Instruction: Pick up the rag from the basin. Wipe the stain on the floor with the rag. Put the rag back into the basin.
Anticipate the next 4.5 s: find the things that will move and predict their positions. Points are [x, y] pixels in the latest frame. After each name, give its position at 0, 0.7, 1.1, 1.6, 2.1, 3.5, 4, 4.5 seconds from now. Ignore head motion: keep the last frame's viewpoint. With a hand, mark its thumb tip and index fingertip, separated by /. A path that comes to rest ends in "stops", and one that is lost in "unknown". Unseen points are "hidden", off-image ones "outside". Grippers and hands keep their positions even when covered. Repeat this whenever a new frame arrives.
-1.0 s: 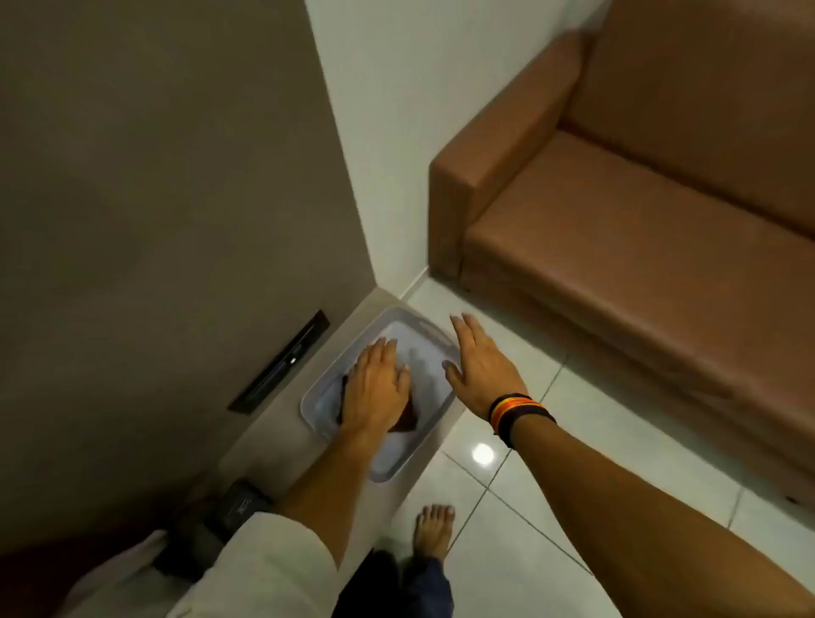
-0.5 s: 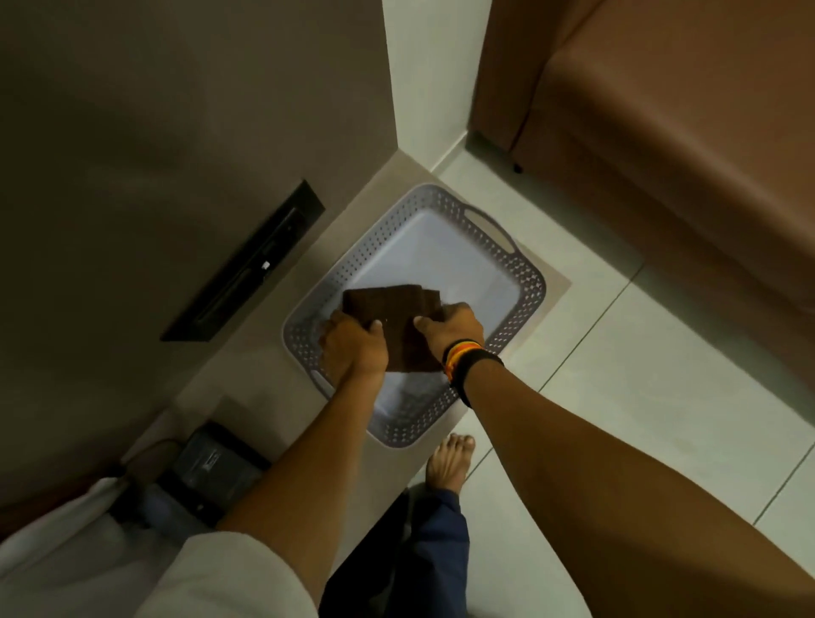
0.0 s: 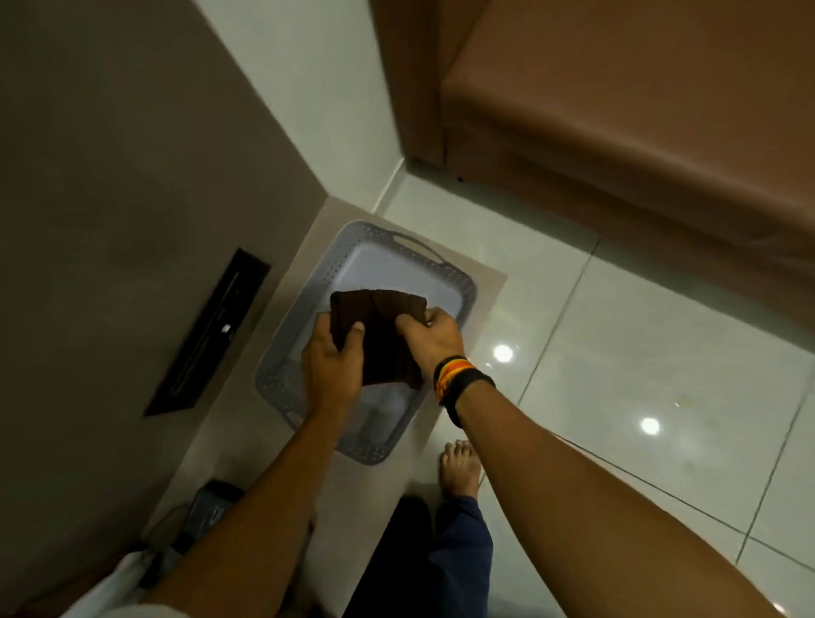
folded dark brown rag: [379, 335] [760, 539] [700, 489] [692, 426] [718, 403] [646, 481] [665, 484] [578, 427]
left hand: [358, 323]/[346, 314] [738, 509]/[714, 494] [667, 463]/[652, 421] [633, 456]/[628, 379] [632, 453]/[625, 377] [632, 442]/[632, 418] [652, 462]/[639, 450] [525, 394]/[496, 374]
right hand: [399, 317]/[409, 325] [770, 540]/[782, 536] [701, 501]/[736, 504] [651, 410]/[682, 403] [677, 395]/[708, 382] [648, 500]/[671, 517] [669, 495]/[673, 492] [604, 422]/[593, 407]

